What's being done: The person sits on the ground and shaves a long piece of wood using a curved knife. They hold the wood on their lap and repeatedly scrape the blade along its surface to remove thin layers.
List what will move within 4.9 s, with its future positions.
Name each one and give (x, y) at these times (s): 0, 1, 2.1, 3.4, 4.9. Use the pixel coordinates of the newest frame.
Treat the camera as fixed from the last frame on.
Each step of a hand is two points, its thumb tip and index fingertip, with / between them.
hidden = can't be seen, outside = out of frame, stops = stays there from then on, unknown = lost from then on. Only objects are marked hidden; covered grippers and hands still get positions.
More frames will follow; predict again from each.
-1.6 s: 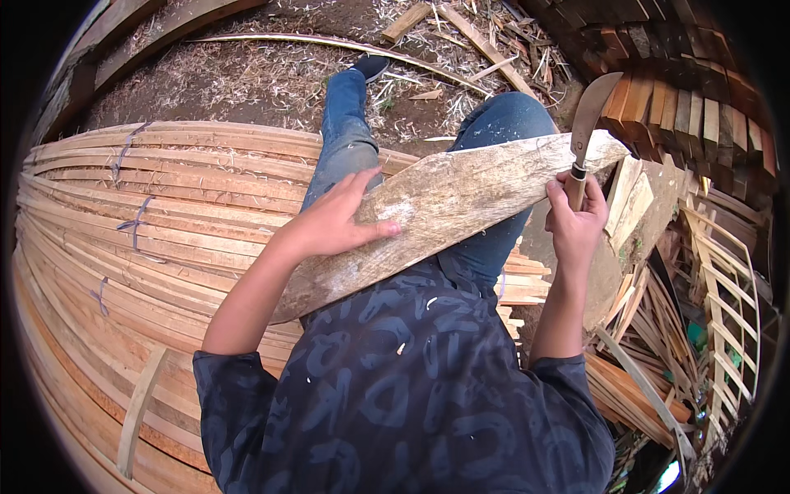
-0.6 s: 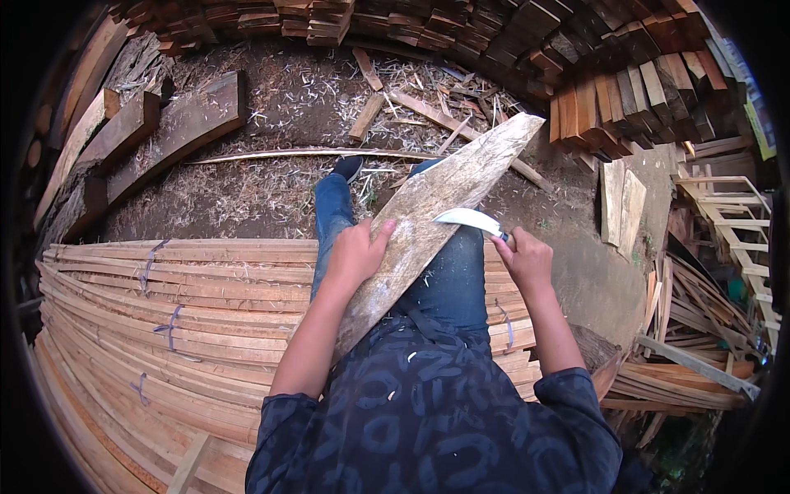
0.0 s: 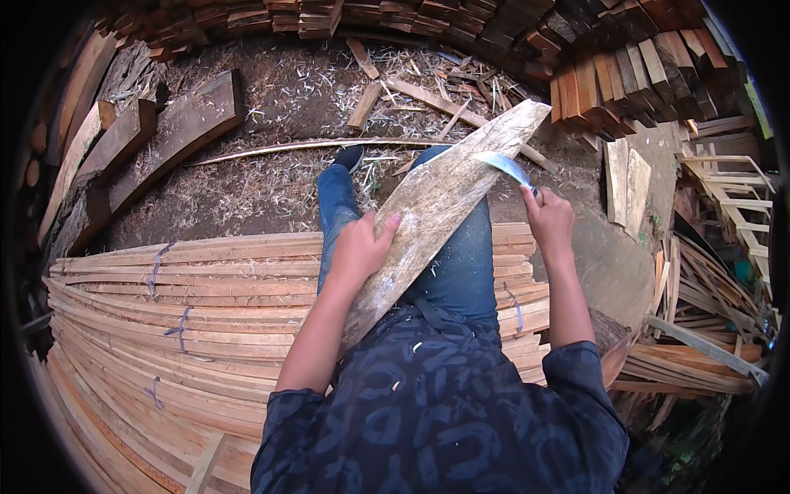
tapered wooden plank: (432, 207) (419, 210) (421, 218) (421, 232) (409, 244)
curved knife with wooden handle: (518, 175) (586, 150) (473, 202) (522, 186) (463, 208)
left hand: (397, 215)/(377, 225) (368, 233)/(365, 233) (379, 234)/(370, 234) (395, 245)/(374, 237) (394, 270)/(372, 253)
right hand: (520, 189)/(539, 207) (587, 167)/(592, 198) (507, 197)/(526, 211) (536, 196)/(551, 217) (477, 218)/(494, 217)

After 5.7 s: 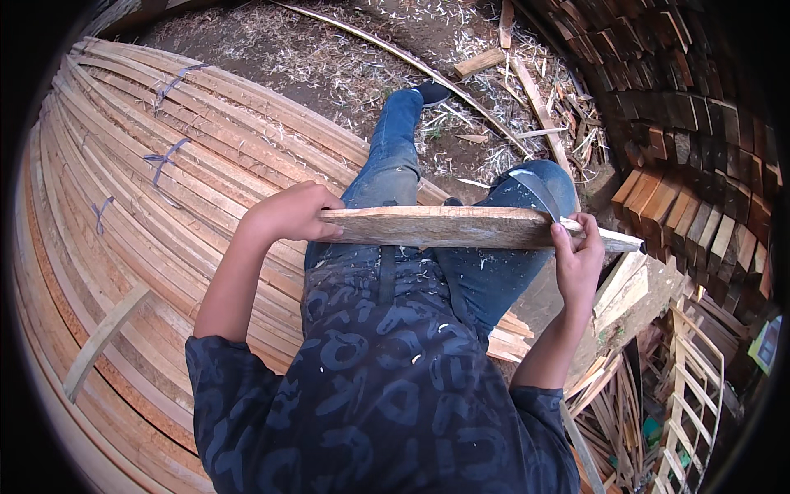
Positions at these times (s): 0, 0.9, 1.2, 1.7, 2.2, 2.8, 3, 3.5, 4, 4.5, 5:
tapered wooden plank: (451, 227) (508, 247) (515, 248) (523, 245) (519, 247) (523, 244) (526, 241) (541, 246) (542, 259) stops
curved knife with wooden handle: (549, 205) (572, 251) (631, 279) (584, 254) (554, 254) (569, 252) (584, 242) (613, 263) (575, 309) (565, 306) (650, 319)
left hand: (339, 239)/(339, 223) (452, 282)/(444, 269) (451, 285)/(447, 269) (456, 282)/(450, 268) (455, 283)/(452, 267) (451, 283)/(449, 269) (454, 280)/(454, 265) (450, 297)/(459, 275) (445, 314)/(467, 286) stops
right hand: (554, 223)/(569, 218) (590, 269)/(593, 290) (618, 300)/(611, 318) (594, 266)/(598, 288) (548, 273)/(564, 295) (567, 267)/(579, 293) (585, 251)/(600, 279) (614, 279)/(608, 304) (576, 325)/(596, 348) (578, 322)/(594, 346) (640, 336)/(637, 354)

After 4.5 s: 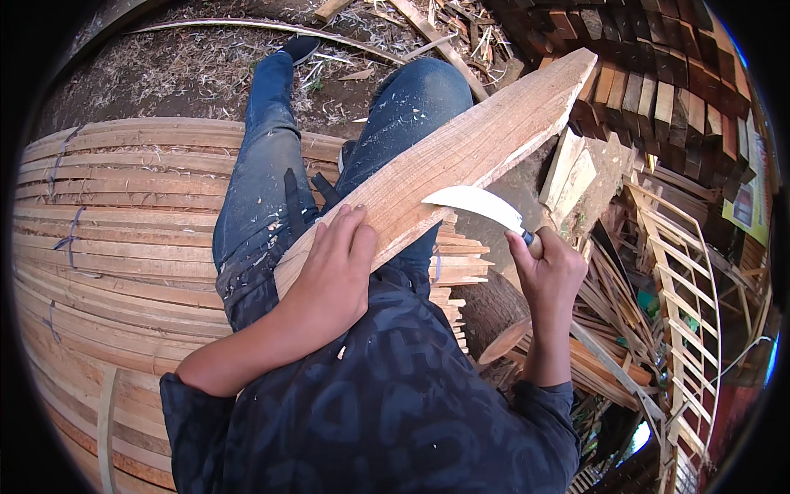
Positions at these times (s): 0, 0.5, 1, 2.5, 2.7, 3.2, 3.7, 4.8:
tapered wooden plank: (442, 170) (441, 172) (442, 168) (440, 167) (449, 155) (469, 140) (451, 138) (449, 153)
curved knife with wooden handle: (500, 212) (610, 200) (551, 174) (528, 169) (498, 186) (514, 156) (499, 165) (463, 220)
left hand: (354, 266)/(367, 233) (352, 268)/(367, 231) (348, 267)/(365, 226) (351, 263)/(369, 222) (351, 261)/(368, 220) (360, 248)/(373, 206) (351, 238)/(365, 202) (322, 261)/(342, 222)
right hand: (521, 227)/(551, 248) (605, 222)/(608, 243) (558, 190)/(582, 215) (519, 197)/(556, 223) (523, 196)/(560, 224) (523, 177)/(550, 198) (510, 213)/(506, 206) (483, 255)/(466, 252)

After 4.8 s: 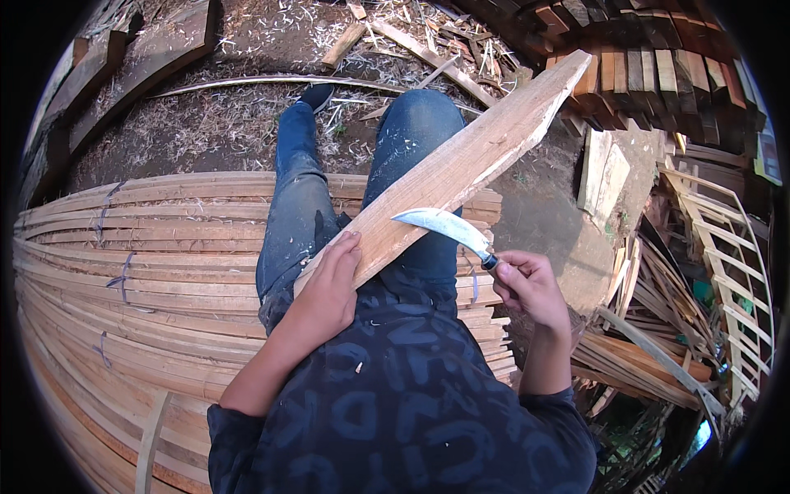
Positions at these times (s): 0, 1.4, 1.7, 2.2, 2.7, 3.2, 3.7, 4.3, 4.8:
tapered wooden plank: (447, 177) (432, 206) (426, 210) (417, 215) (423, 212) (400, 221) (403, 211) (391, 211) (389, 196)
curved knife with wooden handle: (469, 237) (483, 260) (476, 257) (479, 261) (624, 243) (508, 226) (479, 200) (454, 195) (461, 172)
left hand: (346, 288)/(358, 252) (358, 296)/(368, 262) (354, 292)/(365, 260) (349, 290)/(362, 258) (346, 291)/(357, 260) (347, 287)/(354, 245) (332, 230)/(317, 199) (350, 259)/(319, 250) (360, 247)/(358, 214)
right hand: (491, 267)/(477, 267) (503, 294)/(487, 299) (494, 292)/(475, 296) (494, 295)/(479, 300) (611, 272)/(601, 266) (497, 269)/(510, 257) (481, 239)/(486, 229) (455, 233)/(465, 239) (463, 204)/(475, 218)

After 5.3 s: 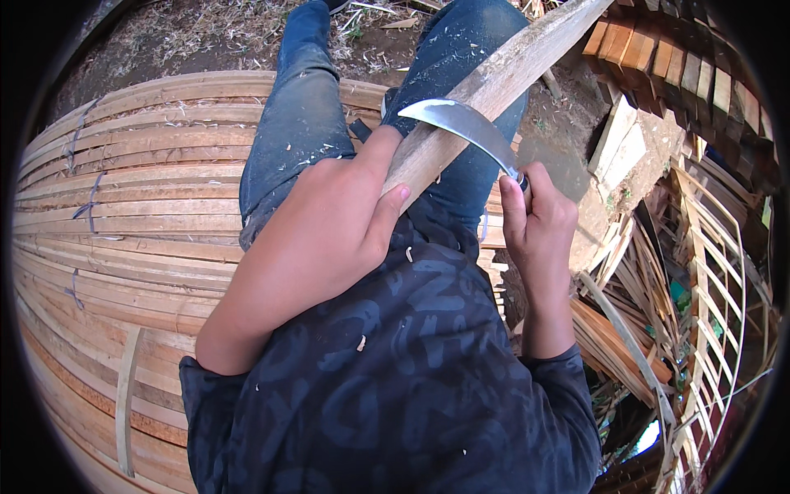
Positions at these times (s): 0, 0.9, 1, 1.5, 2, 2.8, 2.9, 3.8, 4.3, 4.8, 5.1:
tapered wooden plank: (467, 105) (479, 109) (476, 121) (473, 133) (476, 127) (473, 122) (471, 121) (465, 106) (493, 126) (501, 122) (499, 117)
curved knife with wooden handle: (490, 140) (492, 141) (587, 99) (605, 103) (591, 93) (592, 84) (605, 90) (652, 116) (551, 112) (582, 126) (641, 111)
left hand: (403, 188)/(388, 145) (412, 196)/(397, 167) (413, 204)/(398, 179) (413, 213)/(403, 191) (412, 211)/(405, 190) (411, 202)/(399, 179) (408, 203)/(396, 179) (391, 196)/(383, 165) (426, 214)/(421, 190) (425, 213)/(427, 186) (415, 222)/(411, 200)
right hand: (496, 177)/(519, 191) (502, 163)/(512, 180) (575, 134)/(569, 161) (600, 132)/(587, 167) (585, 125)/(579, 162) (588, 114)/(583, 150) (605, 115)/(594, 155) (647, 140)/(633, 172) (546, 132)/(559, 150) (577, 150)/(569, 179) (638, 131)/(626, 167)

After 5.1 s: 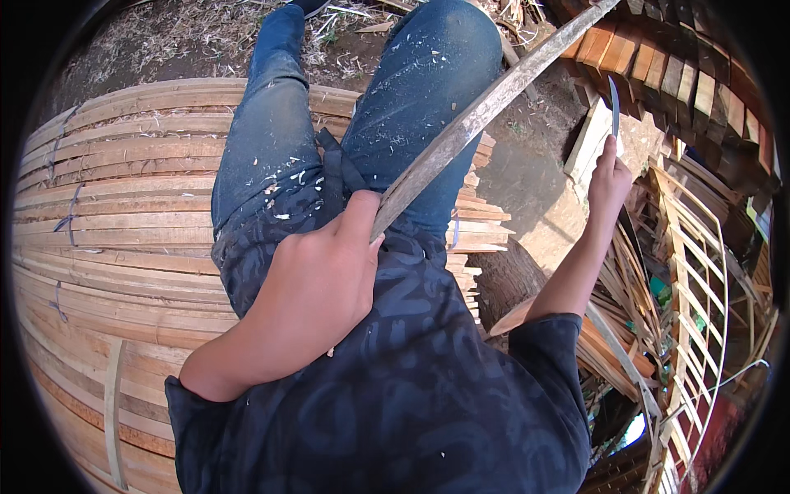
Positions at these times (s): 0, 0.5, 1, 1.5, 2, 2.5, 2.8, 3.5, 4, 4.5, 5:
tapered wooden plank: (459, 133) (487, 49) (483, 100) (483, 110) (480, 126) (479, 119) (485, 113) (505, 103) (492, 69) (451, 69) (468, 78)
curved knife with wooden handle: (615, 117) (573, 130) (493, 180) (546, 168) (622, 153) (572, 131) (548, 162) (619, 149) (638, 145) (490, 116) (529, 132)
left hand: (374, 242)/(370, 220) (330, 228)/(338, 171) (372, 224)/(393, 178) (373, 238)/(387, 204) (374, 231)/(388, 203) (377, 233)/(391, 206) (378, 236)/(390, 208) (371, 226)/(387, 188) (355, 205)/(358, 165) (386, 176)/(391, 140) (417, 209)/(419, 186)
right hand: (611, 137)/(598, 173) (564, 145)/(548, 179) (498, 197)/(510, 216) (549, 190)/(548, 215) (620, 170)/(609, 205) (573, 152)/(568, 179) (550, 180)/(549, 199) (617, 166)/(604, 195) (628, 157)/(610, 186) (474, 132)/(462, 152) (493, 171)/(474, 143)

